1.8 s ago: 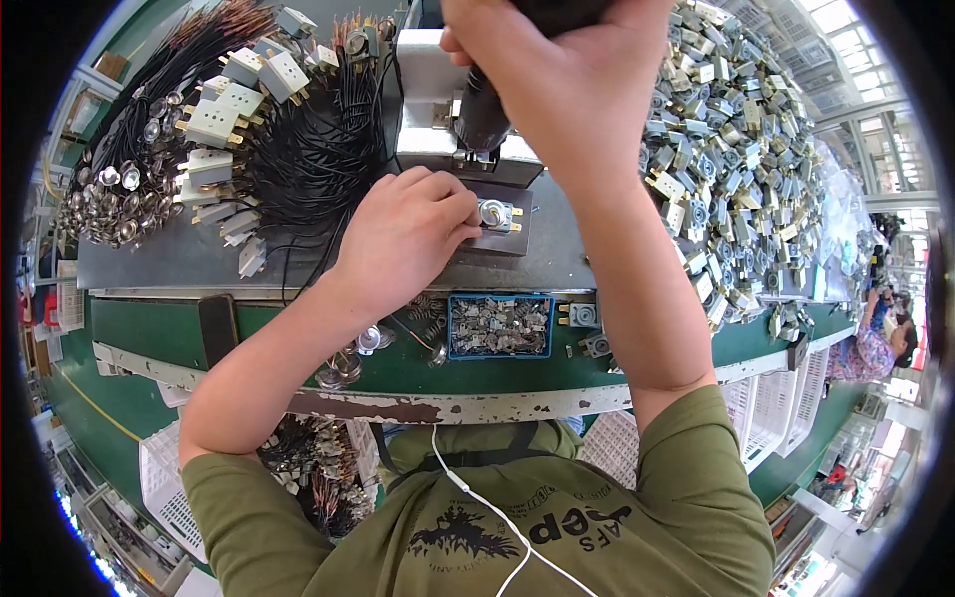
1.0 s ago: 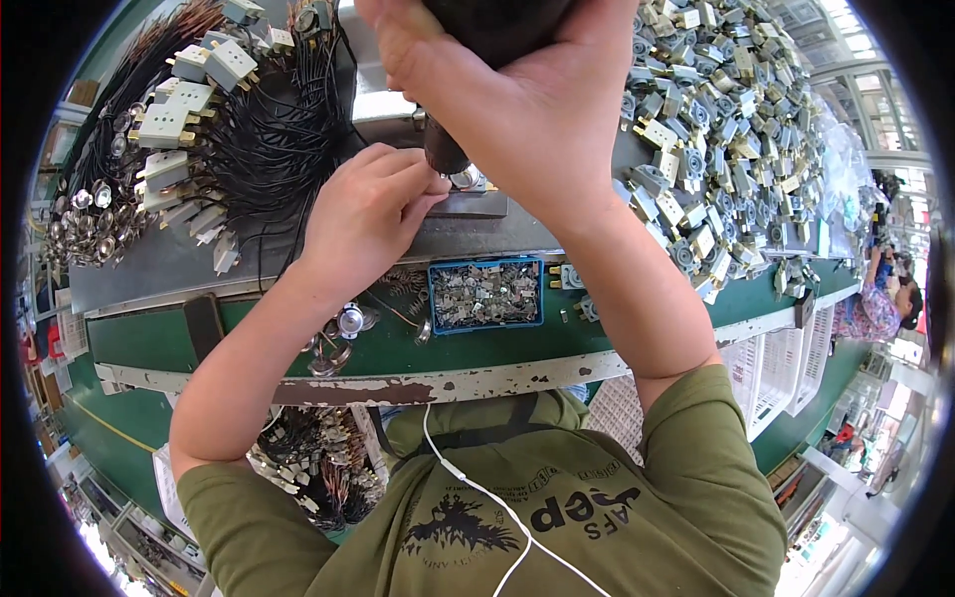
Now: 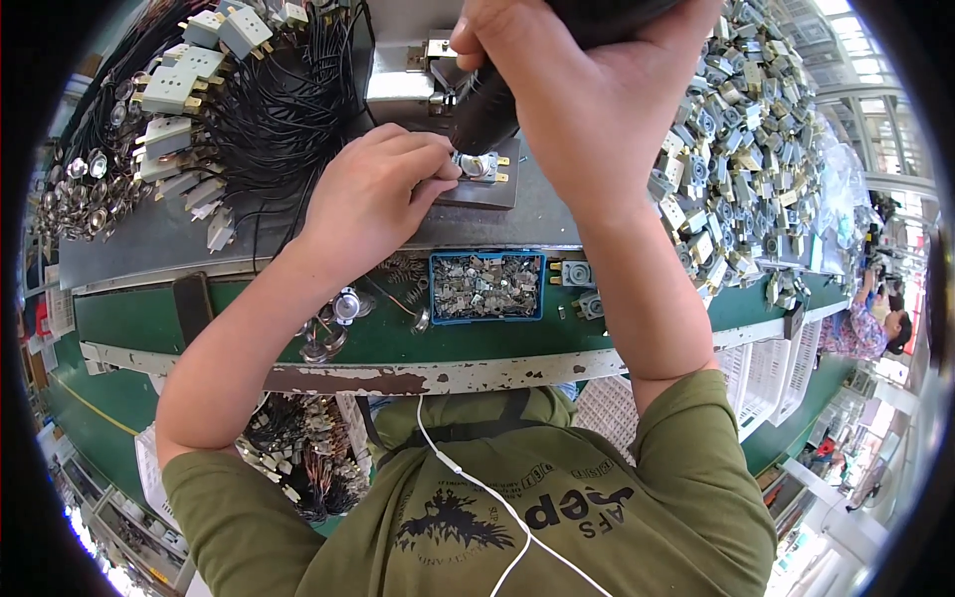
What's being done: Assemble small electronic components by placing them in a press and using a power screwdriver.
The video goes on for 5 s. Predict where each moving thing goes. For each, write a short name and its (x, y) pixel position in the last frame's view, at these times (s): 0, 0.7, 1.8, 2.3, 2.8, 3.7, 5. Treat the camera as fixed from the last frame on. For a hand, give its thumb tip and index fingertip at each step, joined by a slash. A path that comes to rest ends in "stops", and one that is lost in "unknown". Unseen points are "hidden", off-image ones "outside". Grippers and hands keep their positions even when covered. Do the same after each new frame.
black power screwdriver: (525, 57) (463, 69) (648, 34) (578, 50) stops
gray thermostat with metal disc and wire: (477, 166) (477, 166) (482, 167) (350, 44) (151, 112) (166, 93) (166, 93)
gray switch housing with brass tabs: hidden hidden hidden hidden hidden (666, 141) (499, 161)
left hand: (441, 184)/(438, 173) (445, 167)/(427, 149) (466, 187)/(473, 151) (315, 105)/(292, 31) (148, 133)/(130, 117) (395, 175)/(395, 166) (339, 127)/(351, 96)
right hand: outside outside outside outside (653, 128)/(712, 66) (675, 165)/(682, 142) (512, 166)/(486, 138)

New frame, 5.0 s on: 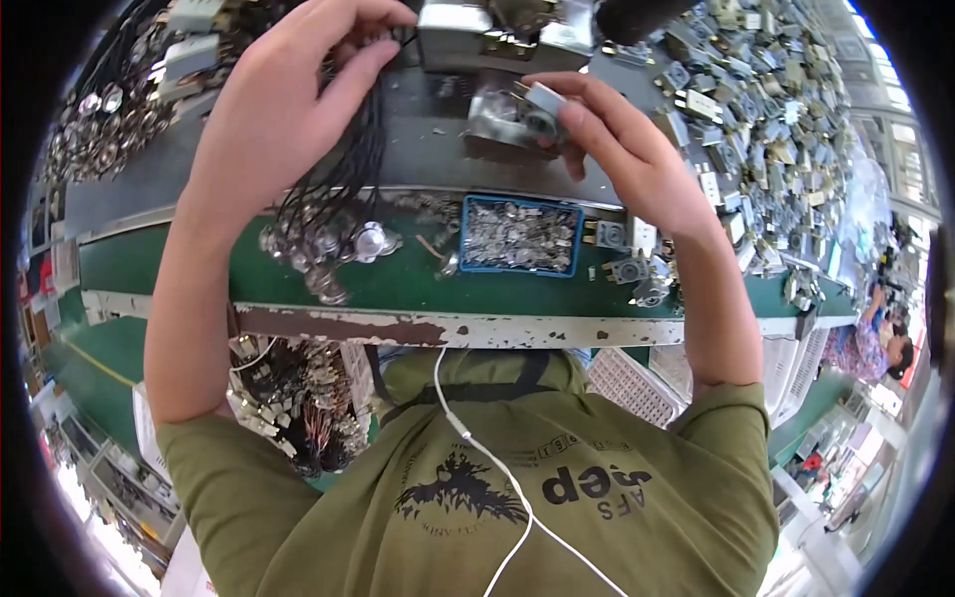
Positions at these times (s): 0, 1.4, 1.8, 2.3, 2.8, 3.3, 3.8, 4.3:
gray switch housing with brass tabs: (543, 109) (515, 110) stops
metal disc with black wire: hidden (509, 257) (544, 252) (540, 181) (528, 233) (543, 226) (557, 219) (598, 195)
left hand: (380, 56)/(396, 26) (363, 76)/(372, 46) (375, 69)/(380, 47) (496, 103)/(494, 85) (508, 113)/(510, 98) (450, 200)/(456, 187) (451, 188)/(459, 185) (480, 181)/(485, 162)
right hand: (557, 114)/(530, 86) (491, 216)/(459, 165) (523, 210)/(495, 177) (525, 194)/(518, 170) (512, 209)/(481, 202) (555, 132)/(554, 99) (528, 111)/(520, 98) (575, 229)/(571, 176)

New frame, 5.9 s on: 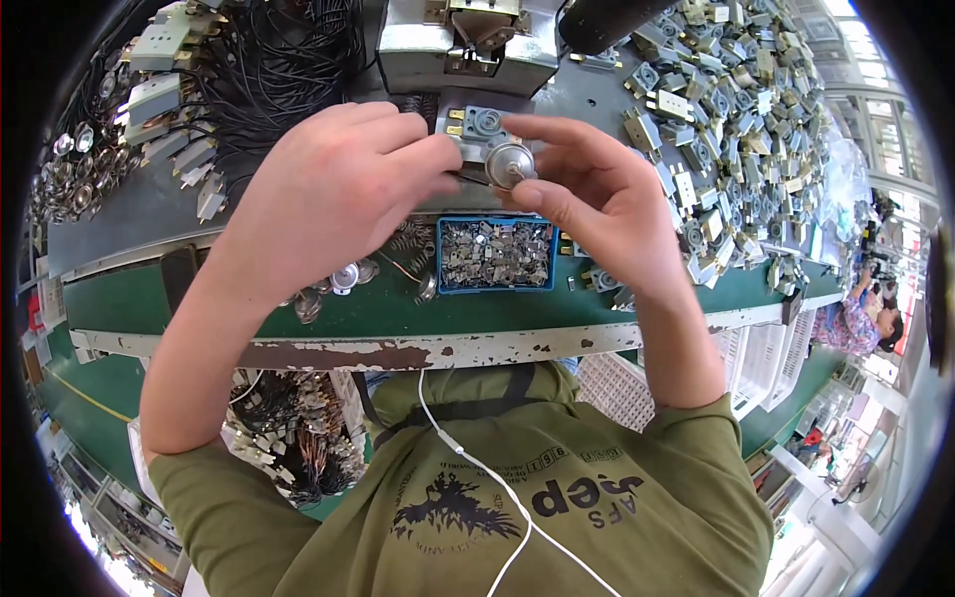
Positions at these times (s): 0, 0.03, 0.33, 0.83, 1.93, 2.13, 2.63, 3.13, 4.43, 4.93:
black power screwdriver: (609, 19) (609, 19) (609, 19) (609, 19) (705, 2) outside outside outside outside (690, 9)
metal disc with black wire: (509, 164) (512, 161) (479, 193) (491, 162) (487, 122) stops
left hand: (428, 185)/(425, 165) (435, 190)/(429, 168) (450, 211)/(434, 177) (453, 184)/(474, 143) (467, 135)/(479, 105) stops
right hand: (506, 185)/(485, 152) (514, 182)/(495, 143) (494, 212)/(467, 171) (515, 173)/(526, 103) unknown

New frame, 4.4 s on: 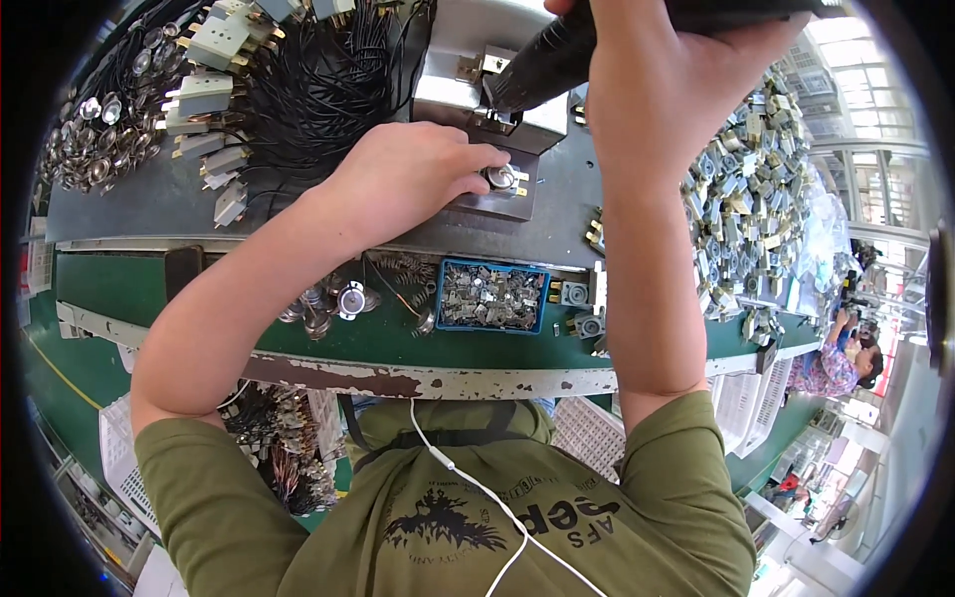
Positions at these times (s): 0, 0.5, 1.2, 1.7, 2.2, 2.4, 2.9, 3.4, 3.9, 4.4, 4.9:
black power screwdriver: (627, 22) (688, 96) (703, 109) (717, 134) (713, 133) (712, 130) (708, 115) (638, 101) (658, 107) (632, 148) (714, 83)
left hand: (478, 189)/(494, 160) (479, 185)/(490, 158) (478, 186)/(487, 157) (485, 189)/(487, 161) (500, 182)/(484, 168) (494, 187)/(485, 166) (488, 190)/(487, 160) (486, 184)/(488, 157) (486, 190)/(495, 161) (457, 291)/(468, 281) (484, 310)/(490, 303)
right hand: outside (633, 19)/(660, 16) (691, 59)/(697, 48) (756, 88)/(719, 55) (747, 58)/(713, 42) (738, 35)/(706, 29) (668, 36)/(671, 37) (623, 16)/(675, 10) (584, 52)/(683, 17) (671, 105)/(722, 94) (692, 1)/(773, 9)

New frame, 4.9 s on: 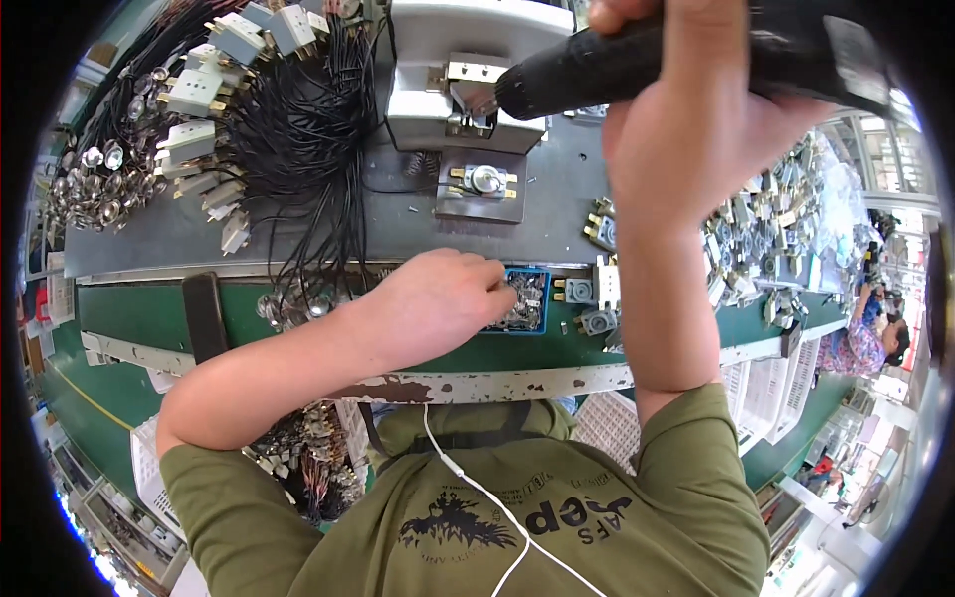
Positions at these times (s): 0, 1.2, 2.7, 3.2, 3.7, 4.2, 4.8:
black power screwdriver: (686, 52) (587, 89) (478, 114) (711, 44) (638, 47) stops
gray switch housing with brass tabs: (485, 181) (485, 181) (485, 181) (491, 204) (224, 28) (239, 34) (239, 34)
metal disc with black wire: (485, 179) (485, 179) (485, 179) (487, 200) hidden hidden hidden
left hand: (486, 314)/(491, 306) (455, 192)/(450, 179) (456, 192)/(438, 169) (471, 230)/(493, 202) (180, 60)/(191, 37) (410, 174)/(413, 168) (408, 198)/(410, 185)
right hand: outside outside (403, 24)/outside outside (503, 198)/(494, 117) (573, 208)/(553, 181) (629, 178)/(641, 155)

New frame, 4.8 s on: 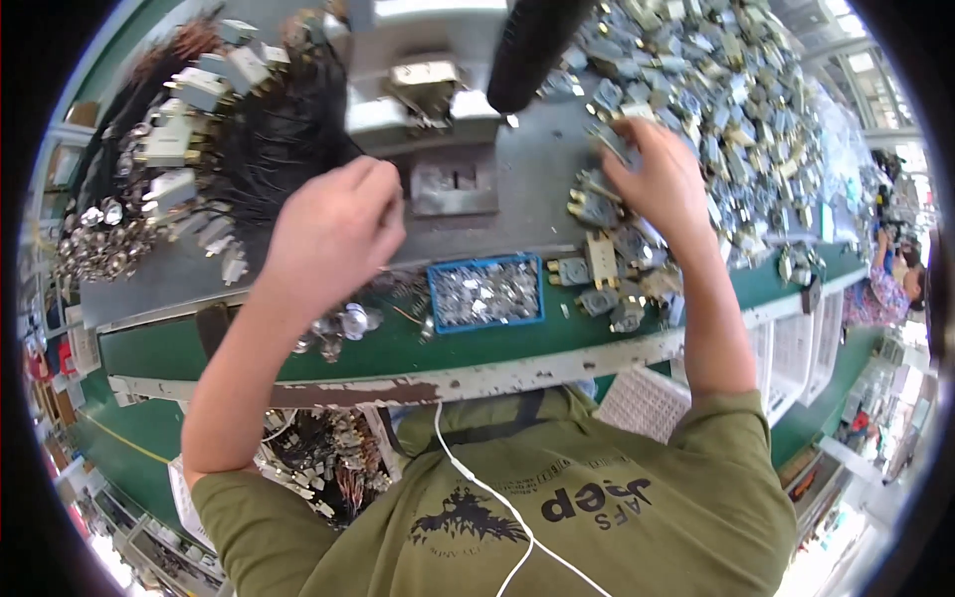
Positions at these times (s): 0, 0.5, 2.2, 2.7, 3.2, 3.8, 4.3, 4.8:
gray switch housing with brass tabs: (245, 67) (235, 44) hidden hidden hidden hidden hidden hidden
gray switch housing with brass tabs: (621, 134) (575, 152) (472, 178) stops
metal disc with black wire: hidden hidden hidden hidden hidden (456, 233) (501, 224) (521, 247)
left hand: (390, 210)/(389, 197) (286, 136)/(280, 80) (294, 260)/(305, 250) unknown
right hand: (612, 154)/(620, 130) (554, 183)/(588, 144) (661, 286)/(597, 215) (875, 416)/(878, 401) (416, 312)/(373, 277) (438, 241)/(420, 221) (490, 236)/(464, 198) (501, 277)/(499, 225)

